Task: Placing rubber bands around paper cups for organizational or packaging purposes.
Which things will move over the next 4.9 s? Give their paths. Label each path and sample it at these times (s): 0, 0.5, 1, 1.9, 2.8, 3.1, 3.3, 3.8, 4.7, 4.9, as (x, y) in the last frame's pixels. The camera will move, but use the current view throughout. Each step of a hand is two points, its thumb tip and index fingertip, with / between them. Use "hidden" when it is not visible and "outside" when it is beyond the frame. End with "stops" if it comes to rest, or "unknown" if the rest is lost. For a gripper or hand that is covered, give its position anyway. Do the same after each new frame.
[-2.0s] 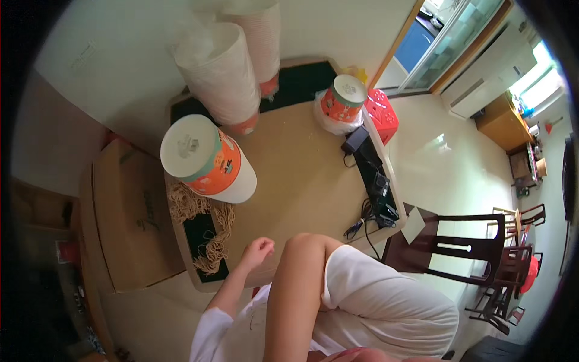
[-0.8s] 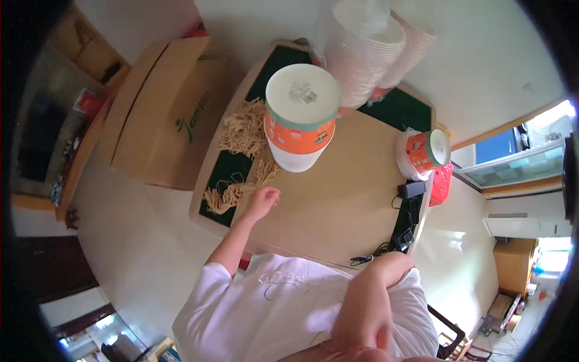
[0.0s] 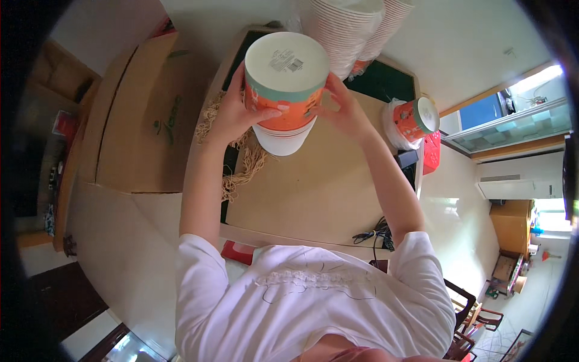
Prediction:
orange and teal paper cup: (285, 81) (285, 84) (281, 79) (283, 90) (363, 157) (328, 215) (328, 203) (330, 202) (333, 206) (333, 206)
piece of tan string: hidden hidden hidden hidden hidden hidden hidden hidden (175, 203) (157, 208)
left hand: (281, 115)/(251, 60) (278, 113)/(248, 63) (275, 130)/(227, 88) (277, 131)/(238, 94) (273, 196)/(271, 168) (229, 194)/(229, 193) (218, 178)/(216, 181) (220, 168)/(220, 168) (108, 224)/(121, 224) (97, 243)/(118, 243)
right hand: (311, 112)/(323, 69) (312, 129)/(312, 124) (309, 131)/(310, 125) (318, 129)/(317, 125) (410, 193)/(419, 189) (355, 209)/(360, 210) (355, 200)/(359, 201) (356, 197)/(360, 196) (357, 195)/(360, 191) (358, 195)/(360, 190)

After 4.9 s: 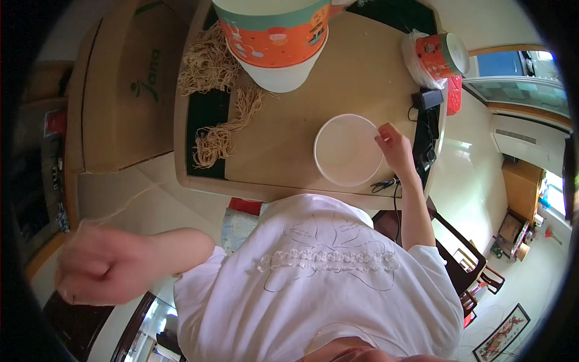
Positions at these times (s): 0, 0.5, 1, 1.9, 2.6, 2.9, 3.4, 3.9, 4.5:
orange and teal paper cup: (348, 150) (348, 151) (348, 151) (317, 170) (318, 174) (311, 180) (299, 165) stops
piece of tan string: (116, 210) (341, 148) (366, 139) (350, 129) (350, 134) (351, 133) (347, 137) (340, 141) (341, 145)
left hand: (67, 283)/(86, 272) (337, 151)/(336, 146) (302, 129)/(301, 127) (318, 136)/(322, 134) (313, 163)/(321, 157) (318, 153)/(325, 151) (330, 154)/(334, 143) (333, 165)/(334, 161) (392, 299)/(404, 309)
right hand: (377, 138)/(380, 132) (344, 155)/(337, 147) (426, 159)/(423, 157) (378, 128)/(371, 124) (356, 151)/(348, 148) (362, 143)/(355, 141) (367, 146)/(360, 144) (352, 166)/(351, 153) (357, 157)/(360, 158)

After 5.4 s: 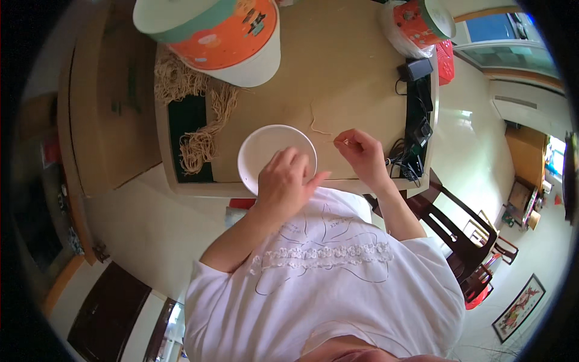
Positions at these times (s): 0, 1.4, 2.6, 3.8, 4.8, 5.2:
orange and teal paper cup: (276, 159) (270, 156) (271, 155) (300, 153) (270, 145) (284, 141)
piece of tan string: (320, 132) (314, 125) (321, 131) (319, 153) (330, 126) (333, 130)
left hand: (318, 173)/(305, 169) (297, 171)/(280, 139) (298, 167)/(287, 141) (309, 160)/(309, 158) (291, 162)/(283, 137) (259, 142)/(268, 133)
right hand: (337, 144)/(338, 141) (302, 148)/(304, 143) (305, 156)/(305, 151) (320, 163)/(322, 158) (302, 148)/(304, 142) (294, 164)/(295, 158)

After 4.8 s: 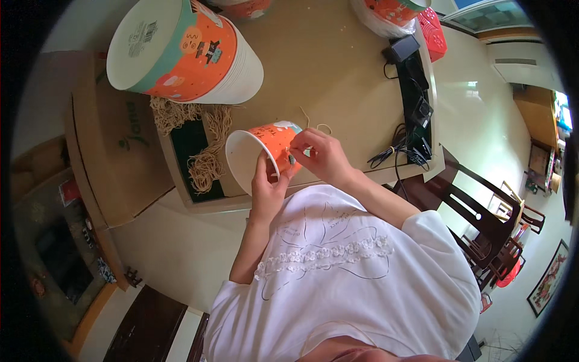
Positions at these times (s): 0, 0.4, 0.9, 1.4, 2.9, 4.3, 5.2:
orange and teal paper cup: (265, 156) (278, 149) (274, 154) (268, 158) (263, 152) stops
piece of tan string: (318, 127) (322, 130) (319, 129) (316, 130) (316, 120) (314, 112) (306, 112)
left hand: (288, 169)/(277, 146) (254, 154)/(262, 145) (277, 167)/(280, 144) (285, 163)/(283, 142) (309, 132)/(313, 132) (308, 139)/(309, 133) (297, 138)/(296, 130)
right hand: (295, 153)/(295, 148) (290, 170)/(289, 165) (295, 163)/(296, 158) (295, 162)/(296, 158) (319, 124)/(319, 113) (315, 135)/(316, 129) (316, 142)/(315, 138)

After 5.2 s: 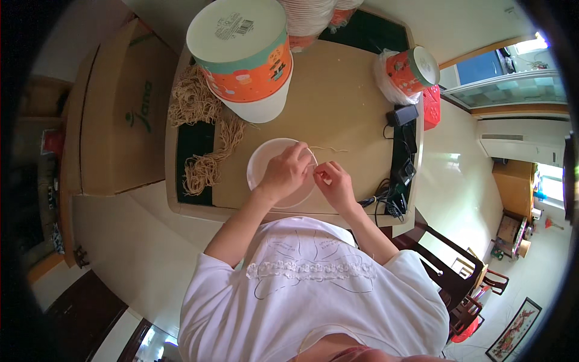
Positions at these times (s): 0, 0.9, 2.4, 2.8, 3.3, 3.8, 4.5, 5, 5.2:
piece of tan string: (317, 148) (285, 165) (304, 166) (316, 164) (314, 170) (304, 169) stops
left hand: (303, 168)/(305, 161) (317, 174)/(313, 154) (312, 160)/(315, 163) (313, 161)/(315, 164) (313, 162)/(313, 166) (306, 165)/(306, 167) (302, 165)/(305, 171) (310, 173)/(311, 171) (309, 173)/(310, 170)

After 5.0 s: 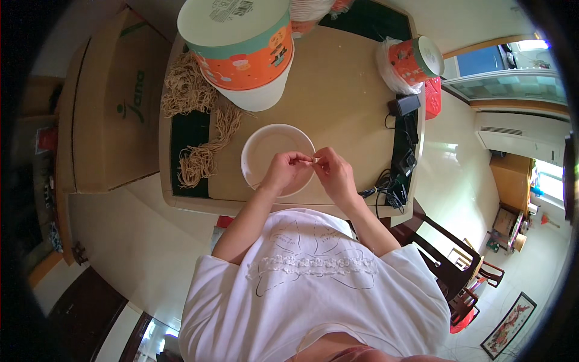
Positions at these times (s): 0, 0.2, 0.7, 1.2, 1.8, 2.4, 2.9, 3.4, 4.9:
piece of tan string: (306, 163) (306, 163) (304, 165) (298, 167) (304, 159) (283, 171) stops
right hand: (315, 164)/(319, 156) (315, 164)/(318, 157) (315, 166)/(320, 161) (307, 169)/(309, 164) (313, 163)/(315, 156) (323, 157)/(321, 152) (322, 154)/(320, 151) (321, 152)/(321, 149) (321, 159)/(323, 148)

